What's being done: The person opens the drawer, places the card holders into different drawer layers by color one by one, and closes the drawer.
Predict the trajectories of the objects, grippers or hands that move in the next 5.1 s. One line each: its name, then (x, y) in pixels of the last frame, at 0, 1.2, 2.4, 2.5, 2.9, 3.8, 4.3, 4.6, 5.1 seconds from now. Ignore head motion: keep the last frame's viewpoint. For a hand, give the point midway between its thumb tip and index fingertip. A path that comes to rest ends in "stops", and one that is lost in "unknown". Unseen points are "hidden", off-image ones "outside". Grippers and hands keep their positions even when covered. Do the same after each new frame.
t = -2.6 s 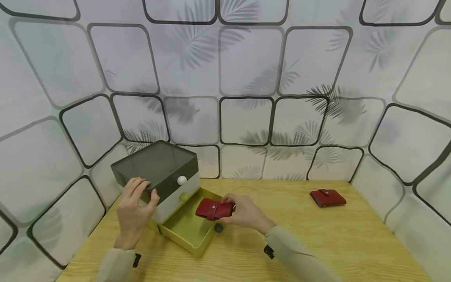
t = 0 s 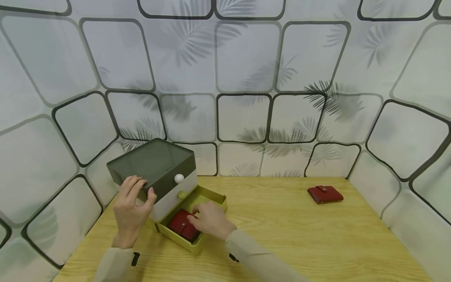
red card holder: (326, 194) (326, 194) (326, 194) (326, 194) (326, 194) (323, 194) (323, 194) (319, 195) (313, 198)
right hand: (191, 216) (223, 199) (261, 200) (265, 199) (282, 194) (323, 194) (327, 199) (323, 200) (317, 204)

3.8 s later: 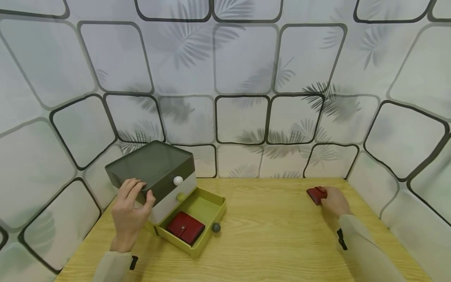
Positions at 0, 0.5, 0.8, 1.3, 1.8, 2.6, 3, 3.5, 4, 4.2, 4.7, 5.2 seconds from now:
red card holder: (322, 195) (322, 195) (318, 196) (312, 198) (308, 200) (304, 199) (298, 198) (286, 198) (277, 196) (273, 197) (265, 195) (256, 193)
right hand: (322, 195) (326, 200) (322, 201) (317, 205) (312, 207) (308, 206) (302, 205) (291, 204) (282, 202) (278, 202) (270, 201) (261, 199)

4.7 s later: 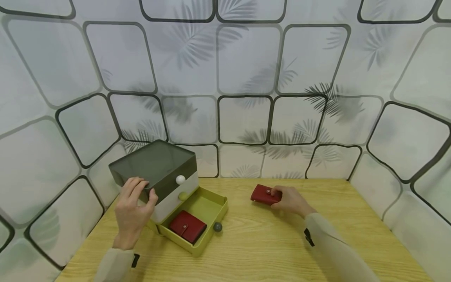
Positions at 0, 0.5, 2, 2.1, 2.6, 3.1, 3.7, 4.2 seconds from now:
red card holder: (266, 195) (257, 193) (228, 190) (226, 192) (215, 199) (206, 207) (201, 210) (203, 211)
right hand: (271, 201) (263, 199) (233, 196) (231, 197) (221, 201) (212, 208) (209, 209) (208, 202)

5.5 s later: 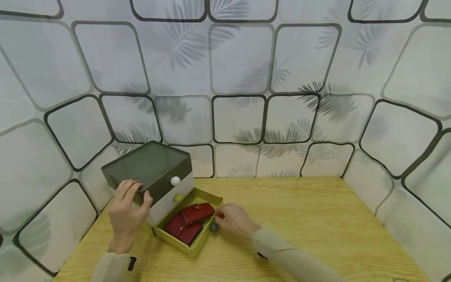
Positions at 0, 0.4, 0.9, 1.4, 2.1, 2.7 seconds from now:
yellow-green drawer with dark knob: (190, 221) (190, 221) (188, 221) (179, 218) (175, 215) hidden
right hand: (215, 218) (213, 229) (208, 230) (195, 223) (186, 215) unknown

